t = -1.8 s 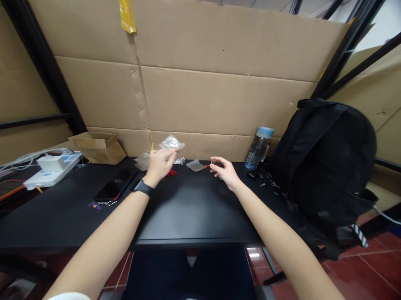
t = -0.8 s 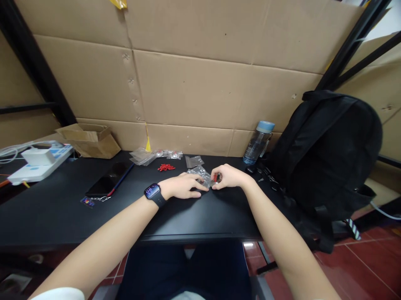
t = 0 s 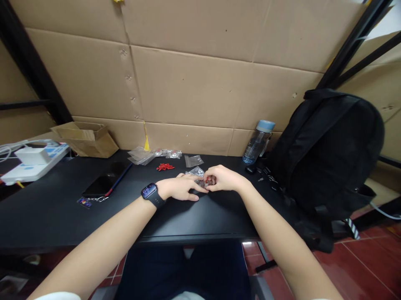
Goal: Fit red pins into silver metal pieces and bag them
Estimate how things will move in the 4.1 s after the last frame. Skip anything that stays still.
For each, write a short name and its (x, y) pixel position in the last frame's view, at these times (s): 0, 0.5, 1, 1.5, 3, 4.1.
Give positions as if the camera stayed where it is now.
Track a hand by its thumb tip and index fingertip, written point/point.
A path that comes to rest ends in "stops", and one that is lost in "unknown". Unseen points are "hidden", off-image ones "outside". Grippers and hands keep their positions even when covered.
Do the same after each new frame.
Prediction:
silver metal piece with red pins: (210, 179) (211, 181) (208, 183) (203, 181) hidden (197, 174)
left hand: (197, 200)/(209, 193) (196, 201)/(208, 194) (195, 200)/(207, 192) (192, 198)/(206, 193) (194, 173)/(191, 174) (195, 180)/(193, 175)
right hand: (209, 188)/(205, 184) (213, 180)/(210, 182) (211, 184)/(210, 186) (205, 184)/(206, 177) (207, 175)/(208, 174) (201, 175)/(198, 173)

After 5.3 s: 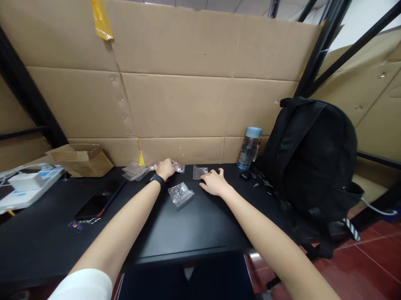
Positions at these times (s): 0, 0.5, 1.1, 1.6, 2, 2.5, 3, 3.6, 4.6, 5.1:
crinkled clear zip bag: (180, 195) (180, 195) (195, 202) stops
round silver metal piece: hidden hidden (215, 180) (214, 181) (214, 181) (212, 180) (194, 174) (190, 174) (193, 175) (197, 186)
small red pin: hidden hidden hidden hidden hidden (176, 175) (181, 174) (187, 173) (192, 175) (197, 184)
left hand: (176, 168)/(174, 165) (177, 177)/(189, 174) (194, 212)/(202, 203) (165, 182)/(167, 180) (170, 179)/(170, 183) (179, 177)/(179, 178) (183, 175)/(184, 175) (187, 174)/(188, 174) (189, 176)/(190, 176) (183, 175)/(184, 174)
right hand: (201, 184)/(201, 182) (202, 182)/(197, 178) (215, 187)/(211, 178) (216, 186)/(210, 178) (215, 185)/(211, 179) (213, 183)/(209, 175) (193, 180)/(193, 169) (187, 182)/(188, 169) (190, 178)/(192, 180) (199, 186)/(200, 187)

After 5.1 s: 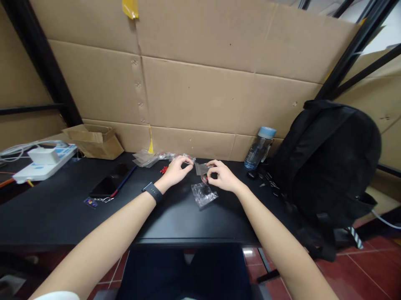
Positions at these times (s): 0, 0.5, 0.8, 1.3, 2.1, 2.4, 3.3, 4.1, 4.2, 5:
round silver metal piece: (204, 179) (203, 191) stops
round silver metal piece: hidden hidden (220, 176) (221, 177) (220, 176) (219, 176) (218, 174) (202, 167) stops
small red pin: (206, 178) (206, 189) stops
left hand: (193, 166)/(194, 166) (189, 164)/(190, 163) (172, 170)/(173, 167) (165, 172)/(169, 166) (167, 171)/(166, 170) (167, 169)/(167, 168) (172, 166)/(172, 167) (199, 167)/(200, 167) stops
right hand: (209, 180)/(209, 180) (209, 185)/(209, 185) (221, 179)/(217, 173) (222, 181)/(219, 175) (222, 181)/(219, 175) (221, 180)/(218, 175) (220, 178)/(217, 172) (201, 176)/(204, 165) stops

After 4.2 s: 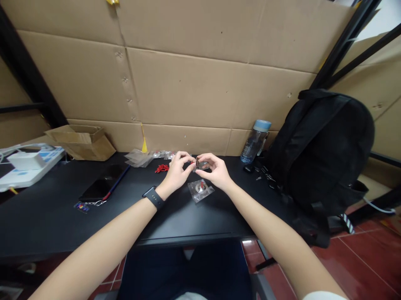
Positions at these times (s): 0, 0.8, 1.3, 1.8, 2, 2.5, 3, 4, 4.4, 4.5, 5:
round silver metal piece: (200, 187) (200, 187) (200, 187) (200, 187) (200, 187) (199, 188) (200, 188) (207, 157) (198, 165) stops
round silver metal piece: (197, 163) (196, 163) (198, 166) (198, 172) (197, 175) (190, 182) (190, 182) (191, 159) (195, 166) stops
small red pin: (202, 185) (202, 185) (202, 185) (202, 185) (202, 185) (202, 185) (203, 184) (210, 158) (201, 164) stops
small red pin: (194, 163) (194, 163) (194, 166) (197, 172) (197, 174) (188, 180) (188, 179) (189, 159) (190, 161) (191, 161) (193, 163)
left hand: (194, 164)/(196, 163) (194, 164)/(195, 163) (196, 166)/(196, 166) (199, 173)/(198, 173) (199, 178)/(198, 177) (191, 177)/(189, 179) (190, 178)/(189, 181) (188, 161)/(189, 162) (194, 164)/(194, 166) (194, 165)/(194, 167) (194, 167)/(194, 168)
right hand: (197, 172)/(200, 163) (197, 172)/(200, 164) (200, 166)/(199, 168) (200, 171)/(200, 173) (199, 173)/(199, 174) (202, 189)/(200, 188) (204, 185)/(202, 188) (210, 157)/(210, 159) (199, 165)/(199, 166) (198, 167)/(200, 167) (199, 168)/(196, 161)

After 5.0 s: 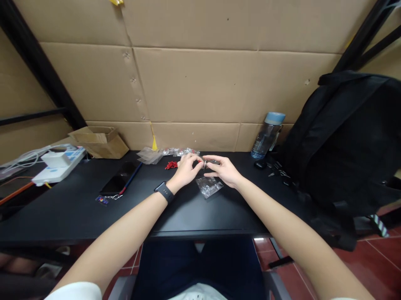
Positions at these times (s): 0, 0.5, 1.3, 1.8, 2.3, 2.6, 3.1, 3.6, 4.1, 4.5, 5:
small clear zip bag: hidden hidden (207, 168) (199, 167) (194, 169) (200, 165) (206, 172) (207, 174) stops
round silver metal piece: (206, 164) (208, 163) (219, 157) (217, 159) (218, 159) (218, 159) (218, 160) (217, 164) (218, 178) (214, 178) (210, 181)
round silver metal piece: (204, 164) (206, 163) (217, 157) (215, 159) (216, 159) (216, 159) (216, 160) (215, 165) (216, 178) (213, 179) (209, 182)
small red pin: (210, 162) (211, 164) (222, 158) (220, 159) (220, 159) (220, 159) (221, 161) (221, 169) (220, 177) (215, 176) (213, 179)
small red pin: (201, 160) (203, 161) (215, 157) (213, 160) (214, 160) (214, 159) (214, 162) (213, 168) hidden hidden hidden
left hand: (202, 163)/(202, 165) (202, 162)/(204, 162) (193, 172)/(207, 166) (193, 173)/(199, 170) (191, 173)/(190, 173) (197, 170)/(199, 166) (203, 172)/(208, 169) (209, 183)/(209, 179) (209, 187)/(210, 178) (208, 190)/(210, 178) (208, 190)/(209, 178)
right hand: (207, 165)/(204, 157) (204, 169)/(202, 157) (217, 160)/(214, 151) (217, 162)/(213, 153) (217, 163)/(213, 154) (217, 163)/(214, 154) (216, 165)/(212, 155) (216, 170)/(213, 160) (219, 190)/(213, 183) (212, 189)/(213, 183) (212, 188)/(210, 182)

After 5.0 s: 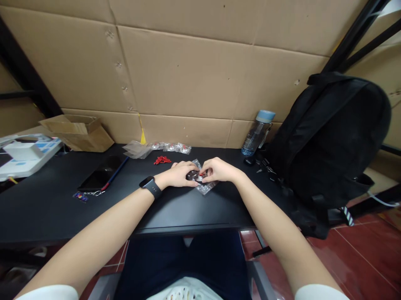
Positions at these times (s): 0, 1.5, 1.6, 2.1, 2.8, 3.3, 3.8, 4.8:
small clear zip bag: (196, 171) (198, 165) (196, 161) (195, 163) (195, 158) (192, 158) (194, 159) (193, 167)
round silver metal piece: (200, 176) hidden hidden (196, 166) (196, 164) (191, 167) (193, 164) (194, 168)
round silver metal piece: (199, 177) hidden hidden (195, 166) (194, 164) (189, 167) (192, 164) (193, 168)
left hand: (198, 185)/(200, 173) (194, 165)/(192, 167) (192, 162)/(190, 166) (187, 162)/(187, 166) (187, 154)/(188, 156) (187, 151)/(187, 153) (187, 154)/(188, 155) (186, 167)/(190, 166)
right hand: (202, 182)/(200, 177) (203, 169)/(204, 168) (203, 167)/(205, 166) (202, 160)/(204, 153) (201, 162)/(202, 150) (198, 162)/(202, 160) (202, 158)/(209, 152) (202, 171)/(192, 166)

